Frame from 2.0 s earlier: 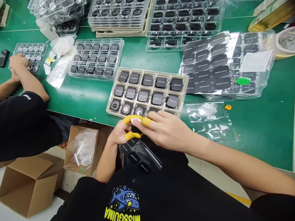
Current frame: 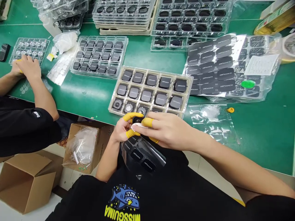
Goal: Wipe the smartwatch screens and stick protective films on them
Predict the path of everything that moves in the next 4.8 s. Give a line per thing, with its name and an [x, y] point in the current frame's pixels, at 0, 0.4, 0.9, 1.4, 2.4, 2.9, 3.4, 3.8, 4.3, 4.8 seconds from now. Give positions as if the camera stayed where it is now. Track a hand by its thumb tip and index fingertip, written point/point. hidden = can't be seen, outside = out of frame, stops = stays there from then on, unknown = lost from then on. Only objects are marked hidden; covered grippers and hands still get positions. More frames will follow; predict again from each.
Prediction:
small white wiping cloth: [136, 127] [151, 118] [137, 128] [142, 130] [141, 130] [140, 120] [138, 116] [138, 118] [151, 122] [146, 136]
right hand: [144, 131]/[133, 127] [161, 122]/[147, 117] [145, 133]/[136, 130] [151, 135]/[140, 132] [149, 136]/[138, 131] [150, 122]/[142, 118] [149, 119]/[136, 115] [147, 122]/[135, 119] [163, 123]/[147, 123] [156, 135]/[143, 139]

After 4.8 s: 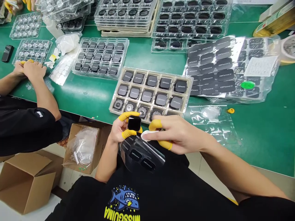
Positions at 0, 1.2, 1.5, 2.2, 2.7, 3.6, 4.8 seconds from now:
black square smartwatch: [134, 123] [135, 121] [136, 123] [134, 124] [134, 124] [135, 124] [138, 129]
small white wiping cloth: [147, 135] [155, 118] [152, 117] [150, 115] [146, 134] [151, 129] [137, 124]
left hand: [136, 134]/[137, 114] [138, 135]/[137, 113] [139, 137]/[138, 114] [137, 137]/[138, 114] [136, 137]/[137, 115] [137, 138]/[139, 115] [142, 141]/[144, 119]
right hand: [156, 134]/[143, 138] [167, 122]/[152, 119] [163, 120]/[148, 118] [162, 117]/[147, 116] [152, 134]/[143, 138] [161, 128]/[147, 132] [144, 129]/[135, 125]

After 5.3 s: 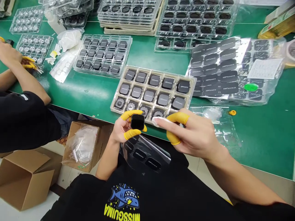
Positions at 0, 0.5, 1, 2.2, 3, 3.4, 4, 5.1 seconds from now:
black square smartwatch: [138, 122] [141, 125] [132, 111] [134, 112] [133, 116] [131, 115] [126, 112] [122, 112]
small white wiping cloth: [156, 122] [141, 118] [240, 107] [248, 115] stops
clear backing sheet with protective films: [147, 155] [148, 156] [145, 138] [148, 129] [146, 129] [146, 129] [143, 131] [141, 141]
black protective film with white back: hidden hidden hidden hidden hidden hidden [140, 127] [151, 164]
left hand: [140, 134]/[140, 113] [146, 136]/[145, 115] [139, 119]/[130, 103] [144, 118]/[130, 101] [143, 123]/[128, 105] [141, 121]/[127, 106] [134, 116]/[121, 104] [130, 116]/[120, 104]
right hand: [170, 124]/[155, 122] [149, 122]/[139, 118] [234, 113]/[238, 103] [150, 128]/[147, 124] [149, 124]/[146, 124] [148, 122]/[145, 126] [146, 130]/[143, 132] [159, 172]/[159, 170]

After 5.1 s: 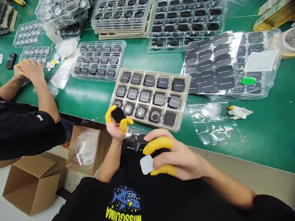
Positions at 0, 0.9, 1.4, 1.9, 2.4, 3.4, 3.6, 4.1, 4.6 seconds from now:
black square smartwatch: [118, 115] [139, 123] [139, 122] [139, 122] [138, 122] stops
clear backing sheet with protective films: [137, 142] [148, 153] [149, 152] stops
black protective film with white back: [147, 165] [139, 123] [139, 122] [139, 122] [138, 122] [137, 122] stops
left hand: [126, 119]/[116, 107] [147, 137]/[138, 114] [148, 136]/[139, 114] [148, 137]/[138, 114] [147, 136]/[137, 114] [145, 135]/[138, 114] [146, 136]/[137, 113] [147, 135]/[137, 114] [142, 134]/[136, 113]
right hand: [154, 172]/[155, 170] [137, 123]/[147, 122] [135, 121]/[144, 122] [135, 122]/[144, 121] [134, 120]/[143, 119] [134, 118]/[143, 119] [134, 120]/[143, 118] [133, 122]/[142, 118] [133, 124]/[137, 110]

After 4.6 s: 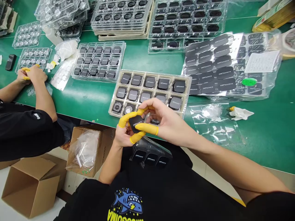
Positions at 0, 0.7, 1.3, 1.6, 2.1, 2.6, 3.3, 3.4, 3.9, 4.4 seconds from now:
black square smartwatch: [136, 123] [139, 123] [141, 124] [142, 125] [145, 126] [145, 124] [147, 125] [147, 127] [158, 117] [170, 117]
clear backing sheet with protective films: [151, 154] [148, 157] [152, 164] [153, 167] [152, 169] [154, 168] [154, 169] [155, 167] [154, 164] [120, 149]
black protective film with white back: [136, 123] [139, 122] [141, 123] [142, 125] [145, 125] [145, 124] [147, 125] [147, 127] [158, 117] [170, 117]
left hand: [143, 136]/[137, 114] [146, 135]/[146, 126] [147, 132]/[146, 117] [147, 129]/[148, 116] [152, 132]/[148, 115] [149, 130]/[143, 110] [150, 130]/[143, 110] [150, 132]/[142, 110] [139, 144]/[139, 115] [109, 135]/[98, 112]
right hand: [134, 126]/[137, 112] [129, 127]/[132, 128] [132, 125]/[136, 130] [138, 118]/[143, 129] [135, 128]/[142, 130] [139, 124]/[143, 123] [141, 126]/[144, 125] [139, 127]/[145, 126] [152, 117]/[156, 116] [169, 118]/[167, 113]

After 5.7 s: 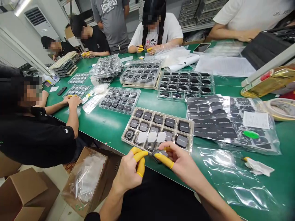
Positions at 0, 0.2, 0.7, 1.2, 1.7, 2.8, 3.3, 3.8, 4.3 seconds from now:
black square smartwatch: [160, 155] [152, 165] [148, 165] [155, 167] [151, 165] [151, 168] [155, 162] [159, 163] [154, 164]
small white wiping cloth: [259, 167] [259, 167] [259, 167] hidden hidden [250, 159] [288, 172] [159, 158] [154, 168]
clear backing sheet with protective films: [150, 142] [149, 147] [148, 156] [156, 145] [151, 142] [165, 147] stops
left hand: [141, 161]/[149, 154] [158, 179]/[152, 159] [150, 170]/[148, 178] [159, 185]/[158, 157] [159, 180]/[153, 157] [156, 177]/[154, 158] [161, 175]/[158, 154] [164, 177]/[161, 156] [161, 181]/[159, 157]
right hand: [153, 154]/[158, 152] [147, 164]/[148, 159] [151, 167]/[149, 164] [155, 165]/[155, 161] [158, 161]/[154, 162] [246, 154]/[249, 148] [281, 168]/[280, 170] [166, 159]/[158, 158] [159, 163]/[154, 168]

